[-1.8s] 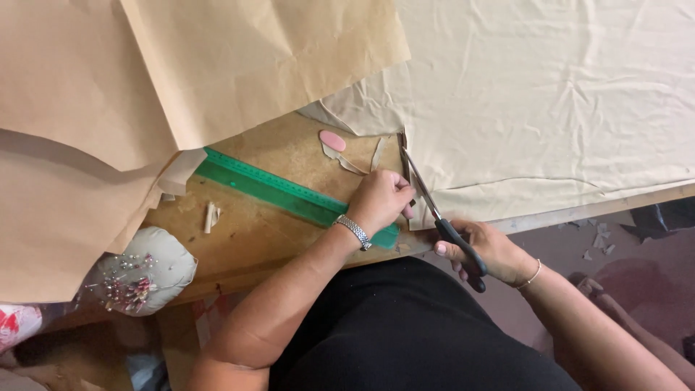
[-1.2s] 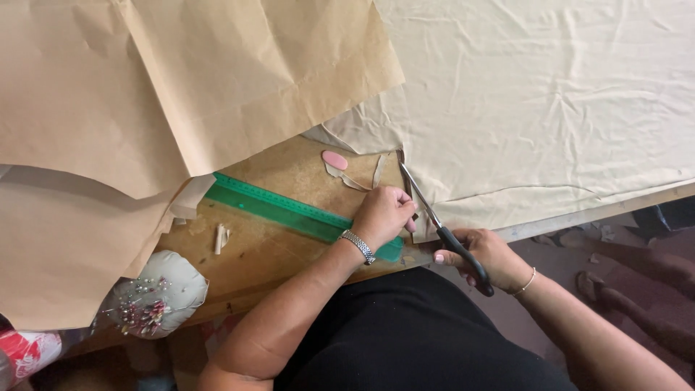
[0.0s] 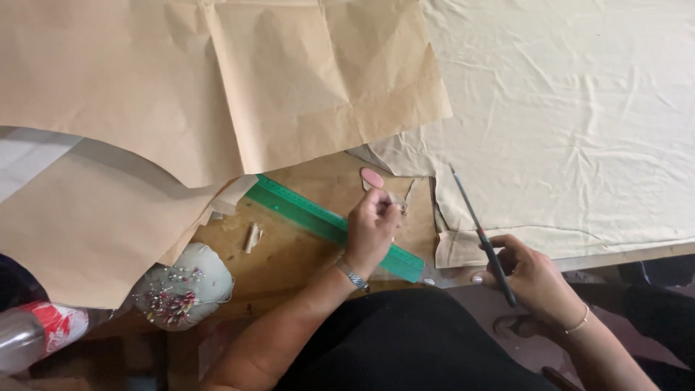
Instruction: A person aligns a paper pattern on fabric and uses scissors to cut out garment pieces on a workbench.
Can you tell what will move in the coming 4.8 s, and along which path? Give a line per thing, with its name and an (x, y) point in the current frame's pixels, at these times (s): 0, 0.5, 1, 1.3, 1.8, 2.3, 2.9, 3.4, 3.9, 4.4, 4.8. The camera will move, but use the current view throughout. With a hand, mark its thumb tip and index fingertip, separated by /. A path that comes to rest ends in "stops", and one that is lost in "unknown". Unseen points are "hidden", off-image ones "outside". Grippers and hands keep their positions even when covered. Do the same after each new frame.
black-handled scissors: (483, 239) (419, 245) (526, 255) (581, 250) (631, 246) outside outside outside outside outside outside
small beige fabric scrap: (392, 202) (291, 142) (291, 142) (291, 142) (291, 142) hidden hidden hidden hidden hidden hidden
left hand: (394, 205)/(391, 207) (405, 238)/(394, 196) (450, 255)/(447, 213) (494, 237)/(488, 197) (520, 226)/(503, 177) (526, 223)/(507, 174) (661, 202)/(658, 149) outside outside outside outside
right hand: (470, 279)/(480, 250) (426, 280)/(423, 240) (498, 287)/(526, 249) (560, 283)/(585, 251) (615, 279)/(636, 252) outside outside outside outside outside outside

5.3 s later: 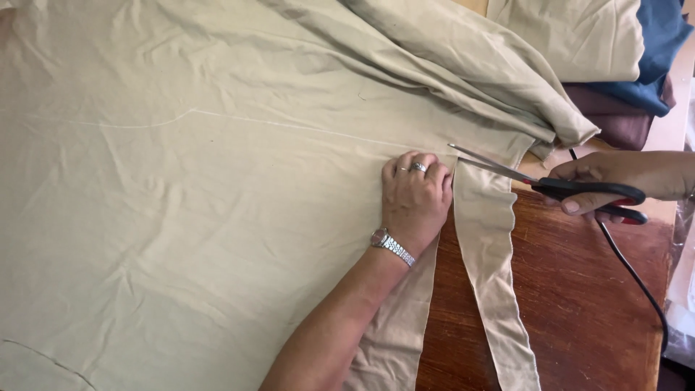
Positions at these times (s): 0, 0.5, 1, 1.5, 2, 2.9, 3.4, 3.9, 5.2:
black-handled scissors: (540, 185) (531, 174) (527, 171) (527, 170) (567, 175) (541, 180) (515, 166) (505, 163) (431, 146)
left hand: (449, 174)/(444, 176) (462, 222)/(450, 175) stops
right hand: (563, 212)/(565, 207) (556, 207)/(543, 191) (550, 205)/(538, 188) (554, 204)/(538, 189) (601, 204)/(586, 194) (572, 205)/(565, 199) (543, 198)/(524, 186) (530, 195)/(514, 185) (448, 172)/(443, 163)

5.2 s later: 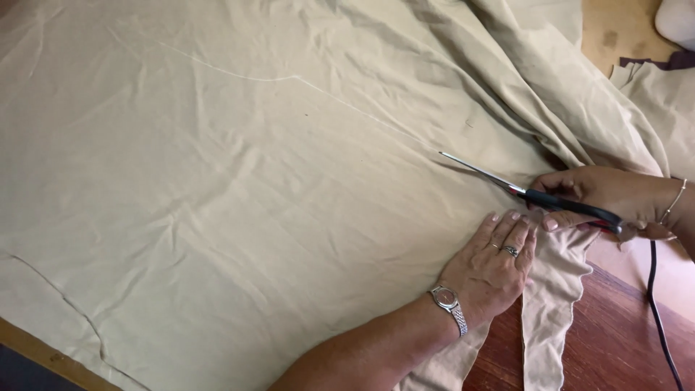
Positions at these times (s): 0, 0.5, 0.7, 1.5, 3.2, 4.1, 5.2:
black-handled scissors: (523, 193) (494, 177) (488, 172) (433, 144) (529, 261) (450, 262) (390, 118)
left hand: (526, 277)/(537, 231) (535, 287)/(537, 230) (537, 285)/(537, 229) (526, 263)/(543, 233) (548, 336)/(542, 280) (139, 354)/(164, 270) (293, 187)/(280, 115)
right hand: (539, 225)/(526, 213) (512, 209)/(507, 199) (506, 203)/(500, 196) (447, 174)/(453, 172) (561, 319)/(527, 261) (454, 331)/(460, 268) (400, 155)/(407, 112)

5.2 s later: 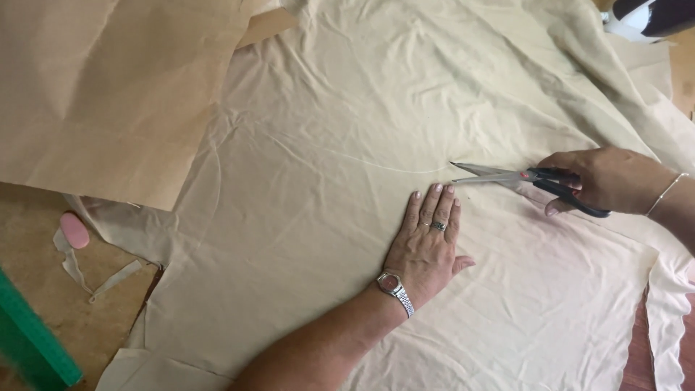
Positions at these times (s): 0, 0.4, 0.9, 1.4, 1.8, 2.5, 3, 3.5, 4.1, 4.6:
black-handled scissors: (526, 176) (516, 151) (527, 145) (527, 140) (518, 147) (506, 162) (484, 170) (459, 174) (438, 176) (409, 170)
left hand: (474, 260)/(458, 200) (472, 261)/(457, 202) (473, 260)/(459, 201) (475, 259)/(460, 200) (475, 258)/(461, 199) (474, 258)/(467, 205) (475, 256)/(472, 211) (465, 246)/(477, 228) (467, 249)/(480, 226) (469, 252)/(484, 224)
right hand: (550, 214)/(541, 169) (553, 179)/(520, 144) (566, 169)/(531, 141) (561, 159)/(537, 133) (556, 168)/(527, 137) (539, 193)/(513, 166) (510, 201)/(501, 184) (479, 206)/(460, 188) (453, 204)/(441, 193) (423, 202)/(422, 196)

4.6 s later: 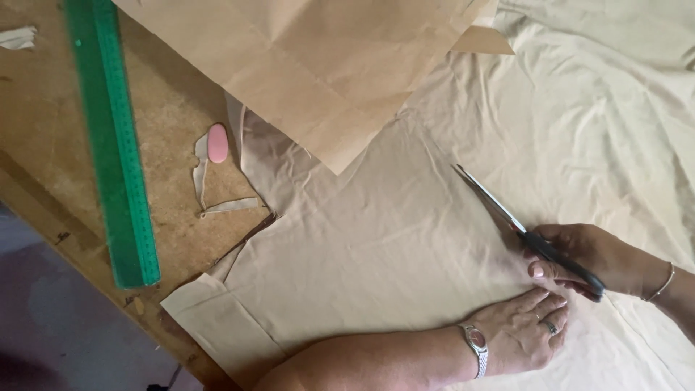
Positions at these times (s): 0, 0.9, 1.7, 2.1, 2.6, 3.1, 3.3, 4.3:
black-handled scissors: (523, 234) (491, 197) (476, 186) (478, 187) (473, 184) (472, 185) (477, 178) (480, 94)
left hand: (539, 337)/(566, 317) (538, 338)/(563, 323) (541, 342)/(561, 329) (541, 341)/(561, 328) (538, 343)/(560, 327) (539, 345)/(561, 327) (547, 349)/(564, 328) (468, 244)/(437, 155)
right hand: (528, 271)/(521, 263) (492, 233)/(497, 233) (478, 221)/(488, 226) (485, 227)/(482, 227) (474, 219)/(487, 226) (470, 221)/(486, 225) (483, 214)/(485, 215) (518, 126)/(476, 83)

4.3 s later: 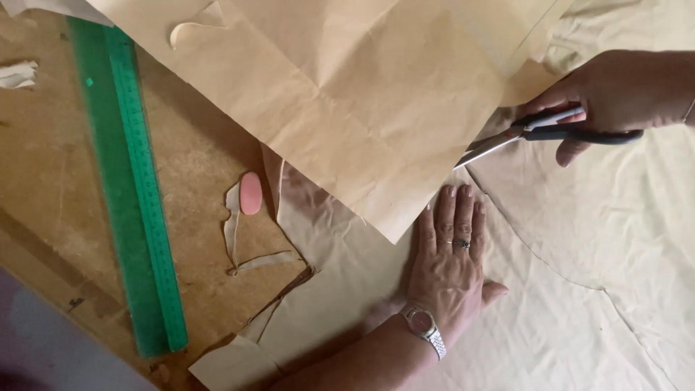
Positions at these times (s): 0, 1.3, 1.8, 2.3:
black-handled scissors: (521, 130) hidden outside outside
left hand: (506, 289)/(481, 200) (508, 289)/(485, 205) (444, 357)/(421, 348) (269, 269)/(274, 289)

